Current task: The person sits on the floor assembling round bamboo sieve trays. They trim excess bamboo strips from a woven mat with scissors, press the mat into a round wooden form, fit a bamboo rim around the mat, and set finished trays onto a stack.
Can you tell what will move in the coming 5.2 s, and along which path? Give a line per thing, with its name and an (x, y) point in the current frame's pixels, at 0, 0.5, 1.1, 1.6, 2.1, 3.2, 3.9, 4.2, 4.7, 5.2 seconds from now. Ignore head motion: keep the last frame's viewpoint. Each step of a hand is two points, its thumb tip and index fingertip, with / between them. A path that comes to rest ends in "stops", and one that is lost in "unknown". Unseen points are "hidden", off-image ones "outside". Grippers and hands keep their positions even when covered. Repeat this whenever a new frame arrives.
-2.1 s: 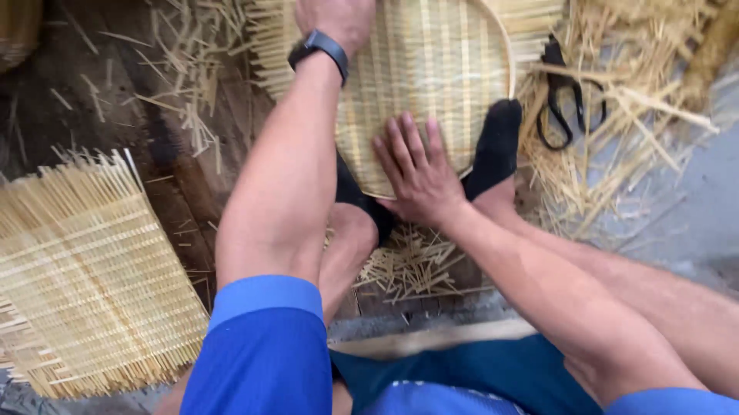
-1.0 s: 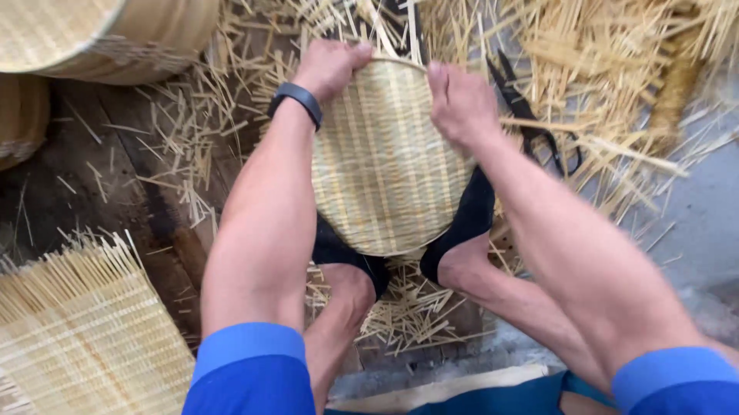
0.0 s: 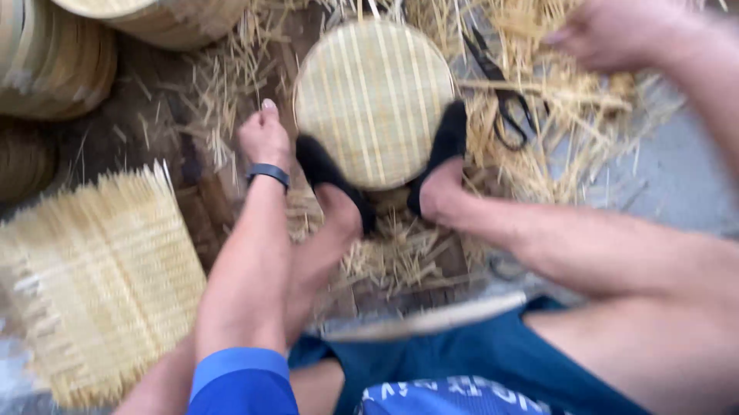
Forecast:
round woven bamboo tray: (373, 104) (376, 121) (377, 136) (374, 150) (365, 143) (376, 146) (376, 150) (372, 152) (374, 160) (378, 171)
round dark wooden form: hidden hidden (376, 133) (372, 146) (364, 138) (373, 142) (375, 145) (372, 147) (374, 155) (379, 167)
large black scissors: (499, 90) (499, 90) (499, 90) (490, 107) (515, 135) (509, 143) (462, 120) (465, 111) (450, 111) (443, 117)
left hand: (263, 95)/(270, 114) (291, 121)/(277, 128) (264, 132)/(295, 146) (406, 119)/(333, 127) (397, 144)/(324, 99) (412, 148)/(335, 106) (415, 155)/(342, 107) (410, 163)/(342, 110) (402, 187)/(362, 108) (401, 205)/(384, 121)
right hand: (542, 44)/(550, 42) (455, 125)/(467, 112) (485, 90)/(464, 115) (505, 147)/(527, 127) (504, 186)/(508, 172) (501, 187)/(509, 183) (470, 144)/(498, 137) (488, 128)/(507, 136) (479, 116)/(492, 121) (466, 120)/(478, 120)

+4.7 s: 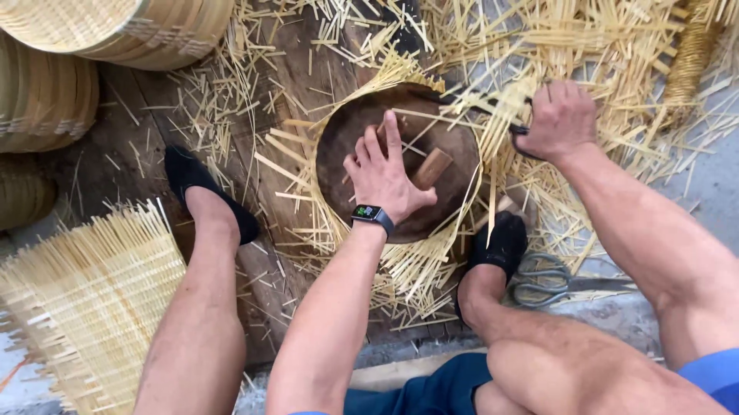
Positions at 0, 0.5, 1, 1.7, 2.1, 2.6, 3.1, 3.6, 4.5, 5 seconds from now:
round woven bamboo tray: (398, 163) (403, 175) (400, 167) (390, 176) (404, 174) (403, 176) (400, 177) (400, 173) (397, 185) (392, 188)
round dark wooden form: (398, 163) (403, 175) (400, 167) (390, 176) (404, 174) (403, 176) (400, 177) (400, 173) (397, 185) (392, 188)
large black scissors: (491, 107) (481, 116) (478, 115) (501, 99) (503, 103) (496, 109) (498, 105) (490, 99) (473, 112) (478, 115)
left hand: (430, 195)/(384, 110) (427, 216)/(410, 124) (450, 189)/(377, 136) (421, 230)/(409, 147) (434, 215)/(407, 140) (441, 213)/(420, 140) (423, 225)/(433, 153) (437, 180)/(372, 133) (431, 188)/(419, 159) (438, 206)/(423, 182)
right hand: (527, 106)/(543, 113) (510, 111)/(525, 112) (506, 109)/(525, 101) (526, 104)/(533, 101) (523, 113)/(526, 112) (535, 114)/(540, 110) (536, 103)/(552, 111) (530, 104)/(551, 100) (519, 109)/(533, 112) (526, 121)/(519, 120)

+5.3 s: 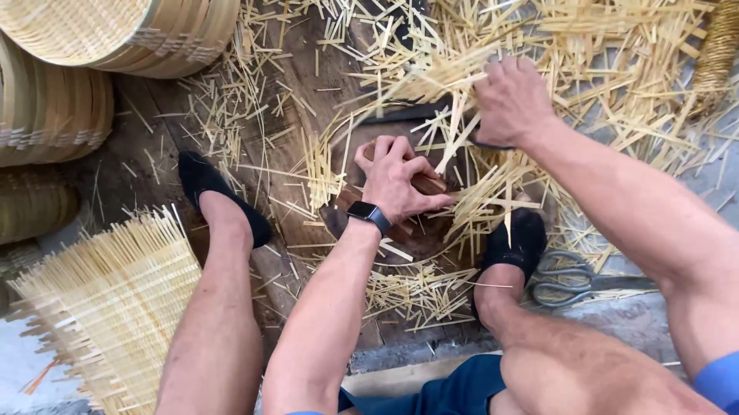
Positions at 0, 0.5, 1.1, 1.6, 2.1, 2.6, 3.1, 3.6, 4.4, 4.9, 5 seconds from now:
round woven bamboo tray: (400, 184) (408, 177) (408, 177) (412, 188) (401, 186) (409, 183) (397, 169) (392, 153) (410, 133) (323, 156) (281, 140)
round dark wooden form: (400, 184) (408, 177) (408, 177) (412, 188) (401, 186) (409, 183) (397, 169) (392, 154) (425, 155) (488, 208) (476, 190)
large black scissors: (439, 110) (504, 100) (590, 86) stops
left hand: (447, 204)/(431, 181) (363, 136)/(313, 116) (380, 72)/(371, 79) (421, 102)/(405, 99) (326, 165)/(318, 163) (331, 177)/(321, 180) (334, 212)/(341, 215) (385, 222)/(385, 217) (376, 165)/(361, 121) (249, 142)/(258, 119) (177, 138)/(205, 130)
right hand: (494, 114)/(510, 103) (530, 126)/(555, 114) (543, 156)/(557, 139) (471, 166)/(479, 168) (540, 138)/(529, 119) (482, 182)/(487, 180) (477, 177)/(477, 179) (466, 182)/(463, 186) (401, 172)/(401, 148) (516, 192)/(496, 175) (511, 190)/(492, 174)

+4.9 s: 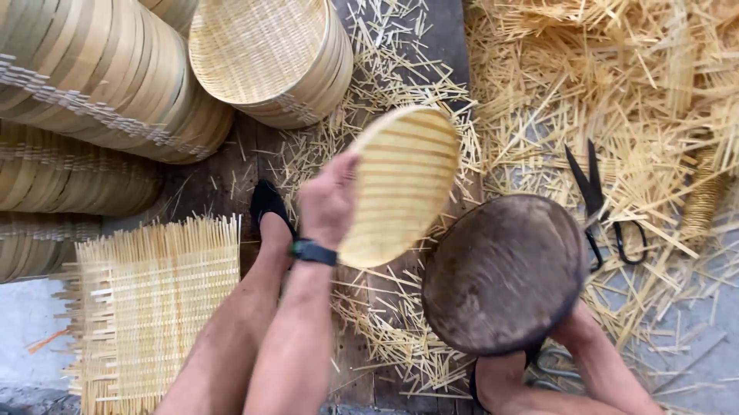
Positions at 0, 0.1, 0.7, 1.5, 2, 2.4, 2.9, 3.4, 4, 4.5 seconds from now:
round woven bamboo tray: (395, 187) (365, 171) (429, 207) (389, 77) (250, 35) (255, 62) hidden hidden hidden hidden
round dark wooden form: (505, 274) (496, 260) (444, 210) (444, 210) (444, 210) (444, 210) (419, 221) (335, 260) hidden hidden
square woven bamboo mat: (156, 311) (156, 311) (156, 311) (156, 311) (156, 311) (156, 311) (153, 293) (201, 240) (410, 225) (418, 221)
left hand: (351, 163)/(354, 154) (303, 149)/(313, 152) (356, 162)/(357, 171) (347, 149)/(360, 139) (267, 73)/(280, 67) (271, 124)/(252, 81) (226, 293)/(205, 284) (162, 328)/(177, 311) (393, 273)/(383, 252) (374, 257)/(347, 230)
right hand: (530, 269)/(514, 253) (526, 269)/(511, 253) (556, 274)/(558, 260) (509, 271)/(507, 265) (508, 271)/(508, 267) (514, 267)/(514, 263) (494, 264)/(493, 278) (503, 258)/(486, 263) (509, 226)/(498, 226) (496, 244)/(505, 227)

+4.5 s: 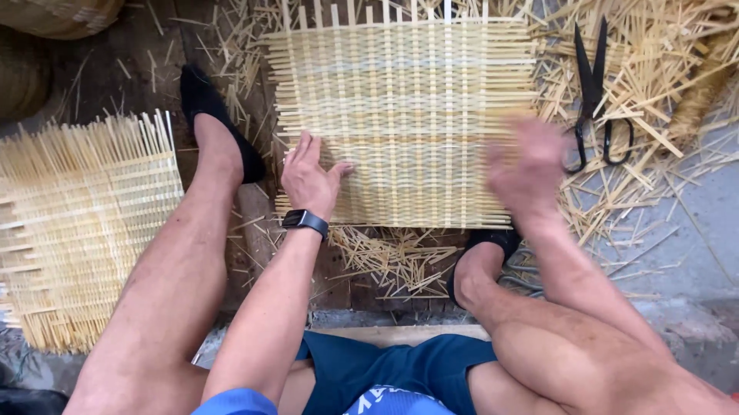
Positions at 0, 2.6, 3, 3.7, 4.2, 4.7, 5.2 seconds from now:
square woven bamboo mat: (402, 121) (457, 113) stops
left hand: (350, 167)/(316, 137) (390, 230)/(403, 172) (392, 228)/(404, 171) (399, 228)/(413, 165) (407, 226)/(421, 163) (412, 225)/(428, 162) (412, 223)/(428, 161)
right hand: (491, 144)/(504, 123) outside unknown

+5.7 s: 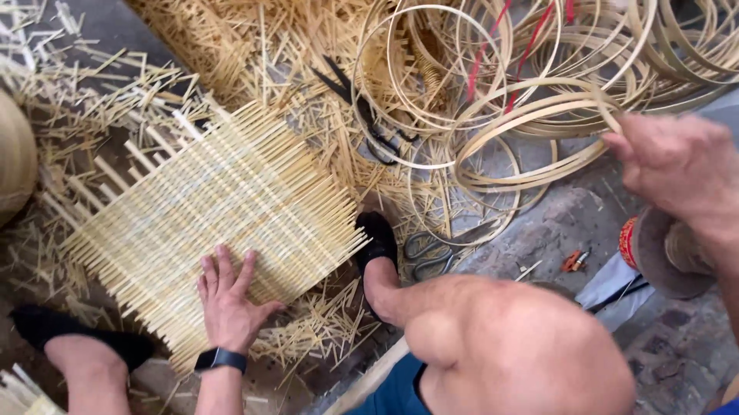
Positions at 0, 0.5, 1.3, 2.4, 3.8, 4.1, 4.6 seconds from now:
bundle of bamboo hoops: (537, 136) (467, 155) stops
thin bamboo rim hoop: (537, 127) (195, 111) (134, 160) (305, 318) (130, 196) (100, 178) (129, 190)
left hand: (281, 304)/(250, 251) outside/(60, 163) (9, 252)/(37, 218) (57, 275)/(152, 316) outside/(19, 297) outside/(20, 285) (7, 284)/(12, 263)
right hand: (608, 136)/(621, 130) (349, 143)/(331, 126) (199, 73)/(190, 44) (161, 301)/(142, 313) (225, 86)/(203, 100) (230, 92)/(206, 122) (223, 106)/(224, 113)

